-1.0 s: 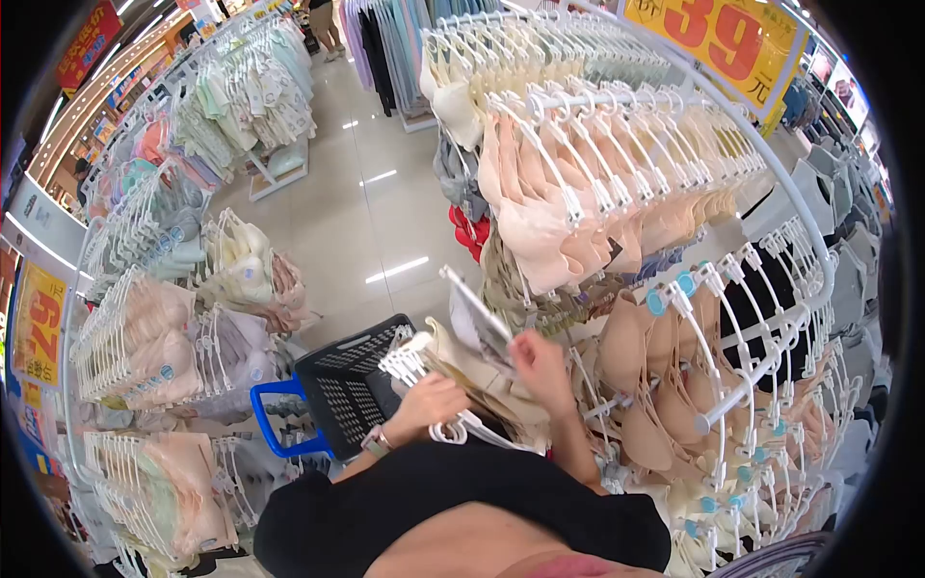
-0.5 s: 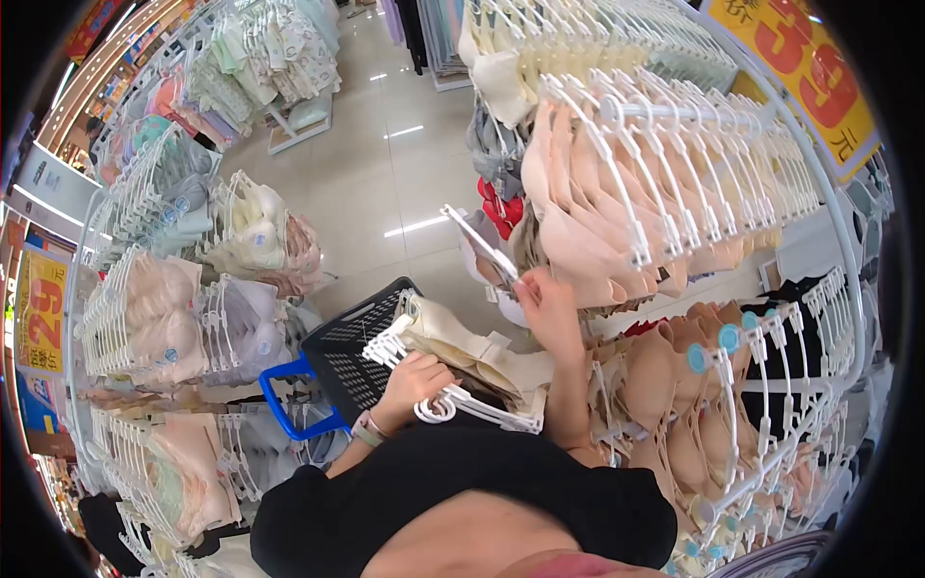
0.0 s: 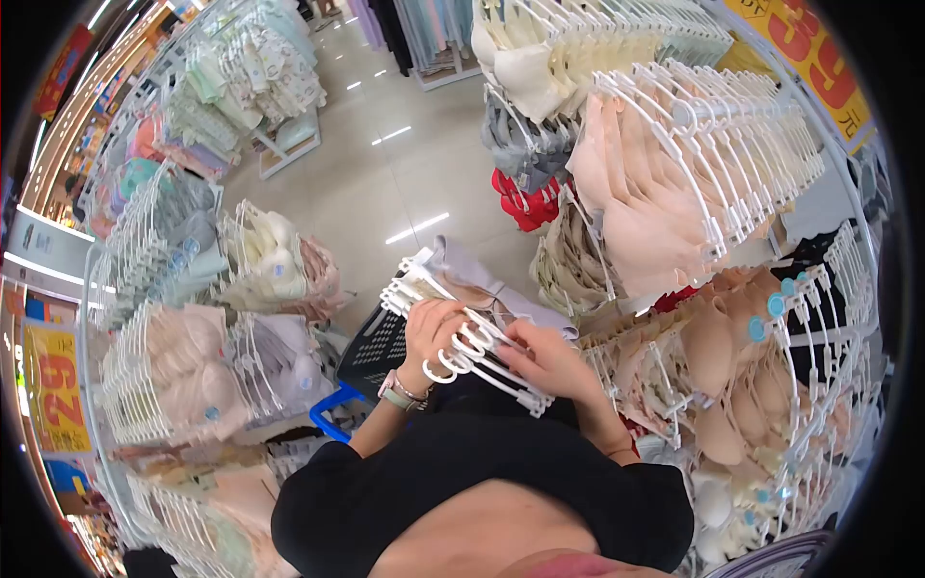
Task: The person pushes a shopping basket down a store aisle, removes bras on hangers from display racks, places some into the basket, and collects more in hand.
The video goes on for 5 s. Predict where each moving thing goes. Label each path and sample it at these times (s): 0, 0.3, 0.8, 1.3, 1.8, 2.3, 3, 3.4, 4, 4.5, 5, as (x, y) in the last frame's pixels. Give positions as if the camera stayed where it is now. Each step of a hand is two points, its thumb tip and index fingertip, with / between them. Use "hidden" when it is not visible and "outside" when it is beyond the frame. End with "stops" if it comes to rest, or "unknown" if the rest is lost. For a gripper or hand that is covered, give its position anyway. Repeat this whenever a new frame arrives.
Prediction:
black shopping basket with blue handle: (382, 351) (382, 351) (382, 351) (382, 351) (382, 351) (412, 359) (414, 338) (404, 280) (383, 213) (387, 245) (375, 196)
bunch of bras on white hangers: (470, 335) (462, 321) (501, 336) (515, 349) (499, 353) (517, 324) (544, 304) (530, 298) (500, 285) (451, 260) (427, 246)
lavender bra on white hanger: (494, 295) (490, 285) (520, 307) (524, 315) hidden hidden hidden hidden hidden hidden hidden
pale pink bra on white hanger: (629, 217) (629, 217) (636, 208) (561, 256) (509, 303) hidden hidden hidden hidden hidden hidden
left hand: (470, 334)/(463, 321) (466, 320)/(460, 304) (504, 331)/(496, 328) (522, 346)/(515, 338) (506, 357)/(492, 339) (367, 463)/(367, 444) (401, 439)/(396, 434) (410, 344)/(403, 343) (403, 232)/(389, 231) (418, 305)/(406, 306) (387, 235)/(378, 233)
right hand: (503, 353)/(505, 339) (466, 355)/(472, 343) (696, 211)/(704, 197) (606, 327)/(606, 319) (533, 392)/(517, 395) (542, 365)/(531, 360) (558, 340)/(551, 333) (547, 334)/(540, 330) (505, 321)/(503, 315) (452, 290)/(453, 284) (426, 276)/(427, 273)

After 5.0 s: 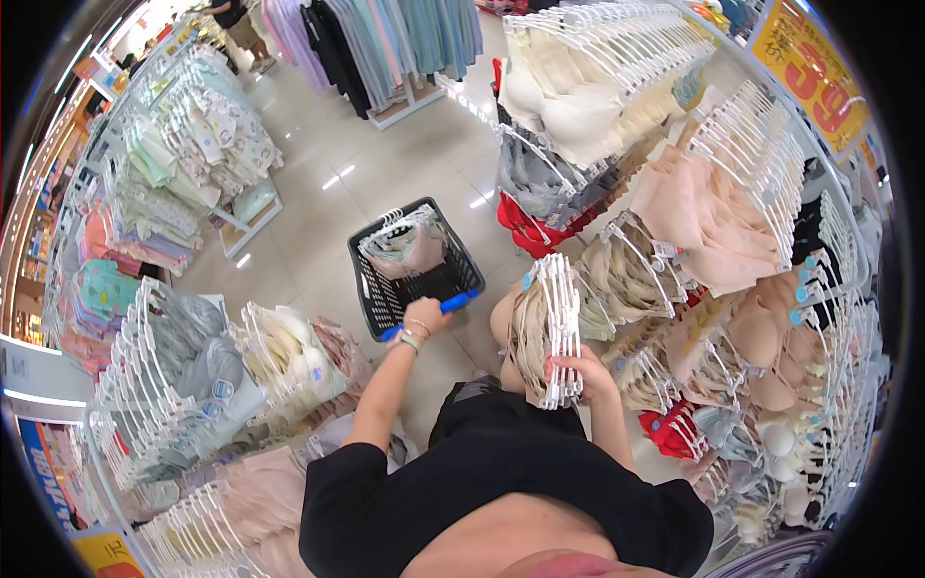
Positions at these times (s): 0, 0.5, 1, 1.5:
black shopping basket with blue handle: (413, 270) (402, 234) (385, 258) (387, 185)
bunch of bras on white hangers: (543, 329) (557, 297) (515, 217) (501, 168)
left hand: (449, 313)/(435, 312) (401, 290)/(393, 287) (332, 335)/(331, 314) (506, 181)/(501, 140)
right hand: (555, 361)/(551, 355) (567, 328)/(561, 325) (529, 236)/(522, 239) (506, 196)/(499, 196)

